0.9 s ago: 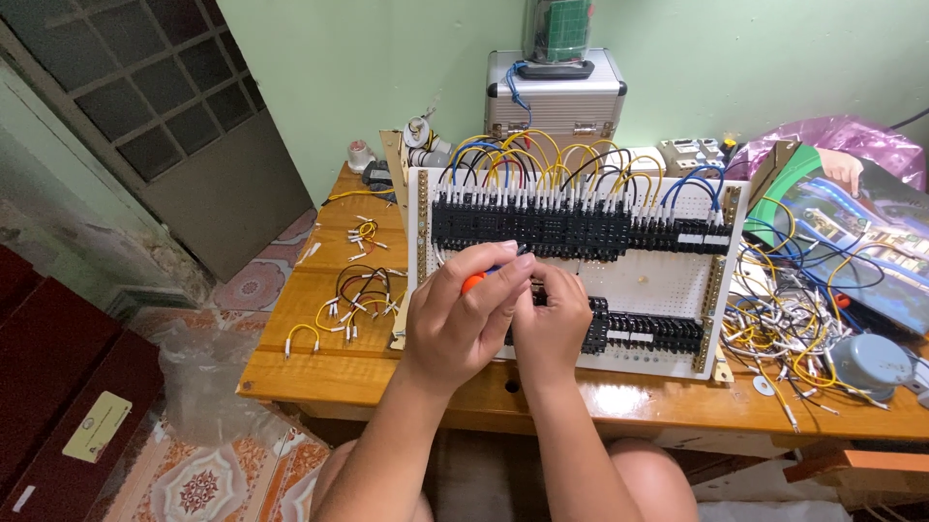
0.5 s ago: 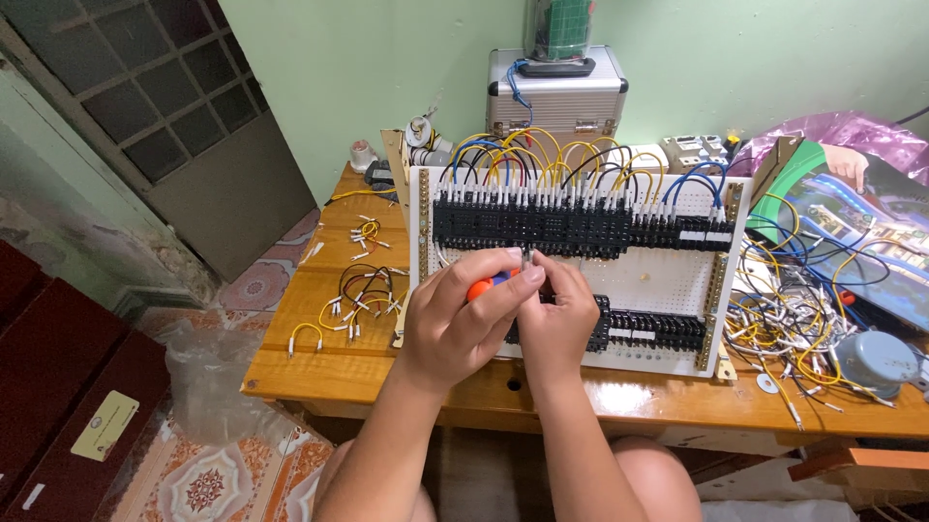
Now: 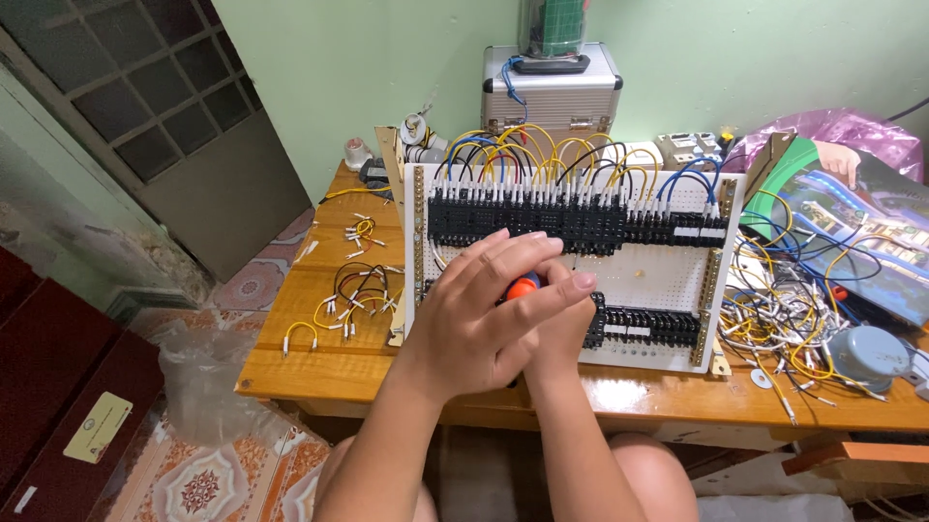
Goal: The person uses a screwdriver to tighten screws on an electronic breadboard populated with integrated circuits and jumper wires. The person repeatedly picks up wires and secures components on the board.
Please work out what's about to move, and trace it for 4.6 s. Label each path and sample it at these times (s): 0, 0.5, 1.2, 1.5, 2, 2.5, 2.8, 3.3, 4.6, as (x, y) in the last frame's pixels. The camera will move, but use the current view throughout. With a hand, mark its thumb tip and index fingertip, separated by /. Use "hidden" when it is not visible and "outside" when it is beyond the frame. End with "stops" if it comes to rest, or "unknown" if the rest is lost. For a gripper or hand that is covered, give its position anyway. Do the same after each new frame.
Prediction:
orange and blue screwdriver: (527, 284) (522, 288) (515, 293) (508, 277) (503, 278) (507, 281) (518, 272) stops
left hand: (537, 297)/(583, 286) (532, 290)/(542, 253) (536, 295)/(533, 273) (521, 284)/(520, 260) (529, 280)/(513, 256) (529, 282)/(519, 258) (530, 280)/(530, 239) (524, 297)/(540, 269) (529, 297)/(544, 278)

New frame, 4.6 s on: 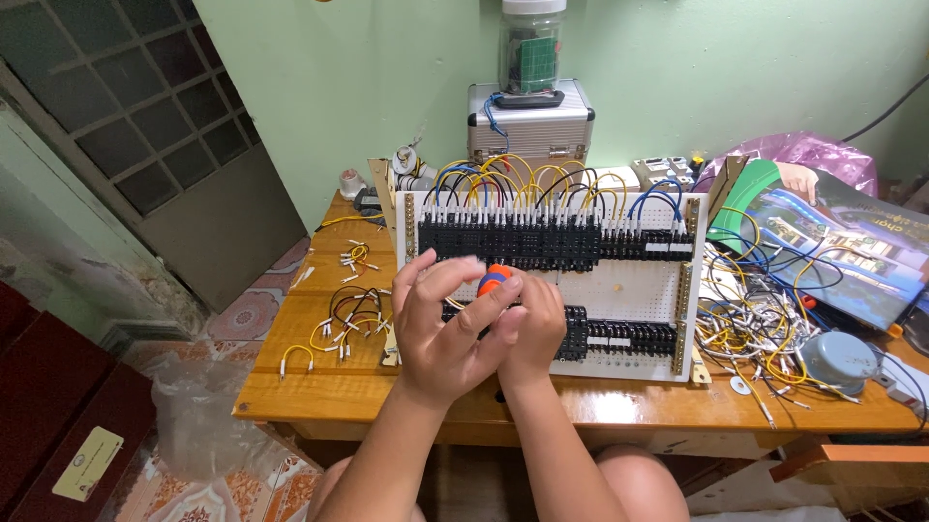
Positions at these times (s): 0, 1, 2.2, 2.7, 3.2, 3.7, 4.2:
left hand: (508, 304)/(519, 285) (505, 299)/(516, 276) (510, 298)/(523, 278) (518, 297)/(525, 285) (506, 293)/(523, 272) (501, 294)/(515, 261) (518, 291)/(517, 269)

